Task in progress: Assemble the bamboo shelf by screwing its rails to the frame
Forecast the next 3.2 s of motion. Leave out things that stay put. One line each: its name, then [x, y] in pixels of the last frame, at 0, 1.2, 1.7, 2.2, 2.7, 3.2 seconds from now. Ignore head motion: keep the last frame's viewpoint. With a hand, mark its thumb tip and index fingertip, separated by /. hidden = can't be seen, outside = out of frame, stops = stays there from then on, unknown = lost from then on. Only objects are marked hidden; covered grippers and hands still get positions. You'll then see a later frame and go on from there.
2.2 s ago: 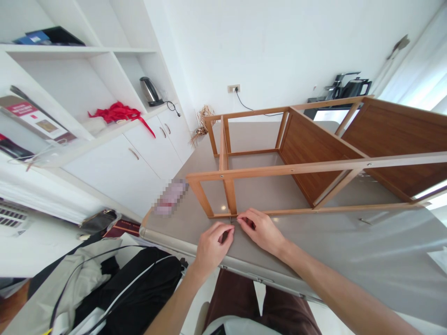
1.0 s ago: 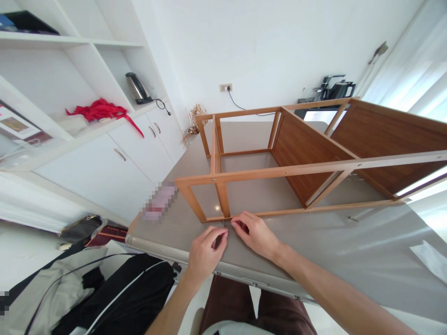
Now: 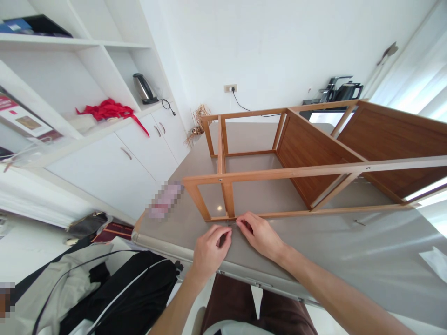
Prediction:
bamboo shelf frame: [309, 160] [309, 160] [309, 160] [304, 166] [301, 172] [301, 142]
small metal hex key: [228, 226] outside outside hidden hidden hidden
left hand: [228, 233]/[232, 231] [205, 200]/[211, 199] [225, 97]/[212, 100] [223, 114]/[218, 111] [222, 125]/[218, 127] [214, 81]/[205, 86]
right hand: [240, 223]/[237, 225] outside outside [375, 91]/[395, 92] [349, 112]/[353, 110] [393, 62]/[405, 53]

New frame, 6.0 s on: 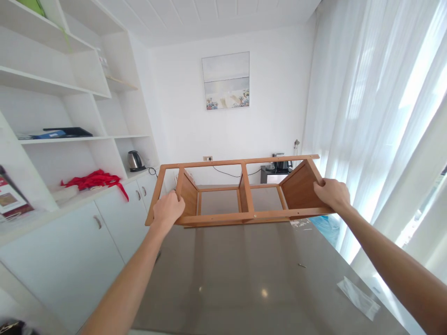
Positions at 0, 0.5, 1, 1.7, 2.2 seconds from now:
bamboo shelf frame: [241, 193] [248, 221] stops
left hand: [185, 202]/[181, 200] [187, 241]/[182, 235] [194, 254]/[188, 249] [195, 268]/[185, 258] [198, 272]/[188, 261]
right hand: [317, 184]/[320, 190] [322, 218]/[324, 225] [313, 221]/[314, 226] [306, 267]/[304, 267] [295, 270]/[295, 272]

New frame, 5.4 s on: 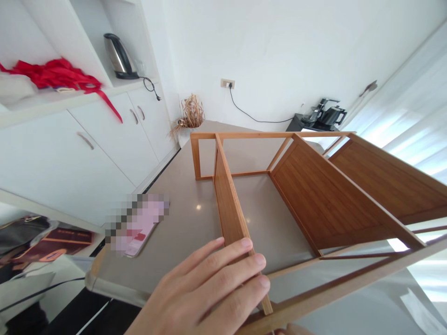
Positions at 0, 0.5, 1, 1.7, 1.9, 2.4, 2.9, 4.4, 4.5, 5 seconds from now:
dark metal screw: hidden hidden [271, 334] outside outside outside outside outside outside outside
left hand: [239, 300]/[264, 283] [241, 309]/[266, 290] [241, 317]/[271, 302] outside unknown

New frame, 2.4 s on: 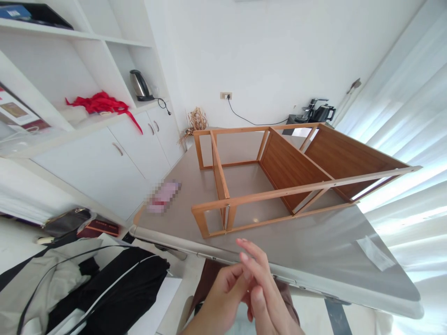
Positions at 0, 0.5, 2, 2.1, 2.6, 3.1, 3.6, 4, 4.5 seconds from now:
small metal hex key: [247, 252] [229, 248] [227, 216] [227, 216] [227, 215] [227, 216] [227, 216] [225, 216] [217, 216]
left hand: [254, 269]/[256, 292] [224, 251]/[233, 244] [223, 222]/[229, 220] [222, 221]/[229, 220] [223, 220]/[230, 217] [224, 220]/[228, 216] [224, 221]/[228, 218] [222, 220]/[228, 216] [222, 220]/[222, 213]
right hand: [256, 288]/[239, 254] [250, 278]/[240, 253] [232, 213]/[227, 217] [232, 213]/[227, 217] [231, 212]/[227, 218] [232, 214]/[228, 217] [232, 213]/[227, 219] [229, 209]/[224, 217] [229, 208]/[226, 218]

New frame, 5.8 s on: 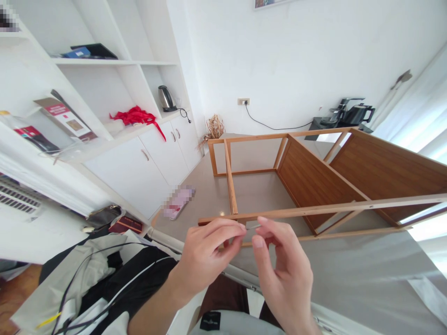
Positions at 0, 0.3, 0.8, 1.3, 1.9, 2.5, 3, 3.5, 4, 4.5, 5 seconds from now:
small metal hex key: [251, 228] [248, 231] [236, 232] [237, 231] [234, 234] [236, 231] stops
left hand: [238, 236]/[246, 237] [237, 238]/[245, 238] [234, 243]/[236, 236] [233, 244]/[240, 236] [230, 251]/[236, 250] [238, 240]/[246, 237] [235, 240]/[242, 239] [236, 237]/[243, 236] [234, 238]/[239, 236] [231, 238]/[235, 239] [234, 242]/[239, 240]
right hand: [258, 240]/[257, 225] [255, 238]/[250, 231] [240, 241]/[234, 243] [232, 243]/[223, 246] [242, 253]/[230, 244] [242, 239]/[241, 234] [240, 238]/[239, 236] [238, 237]/[238, 236] [238, 238]/[238, 235] [237, 239]/[238, 237] [240, 240]/[241, 235]

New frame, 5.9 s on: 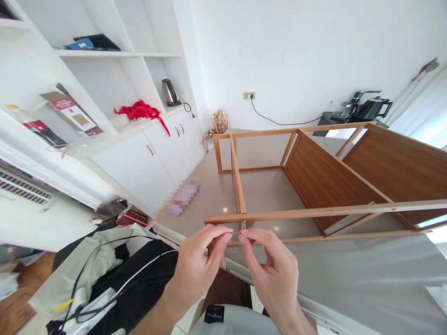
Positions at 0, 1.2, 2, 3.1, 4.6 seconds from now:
small metal hex key: [237, 233] [269, 231] [260, 236] [232, 235] [241, 231]
left hand: [225, 237]/[232, 235] [256, 237]/[265, 236] [251, 247]/[253, 244] [231, 250]/[244, 244] [232, 236]/[235, 231]
right hand: [245, 239]/[241, 237] [273, 239]/[274, 227] [269, 237]/[267, 229] [248, 263]/[243, 258] [247, 237]/[240, 234]

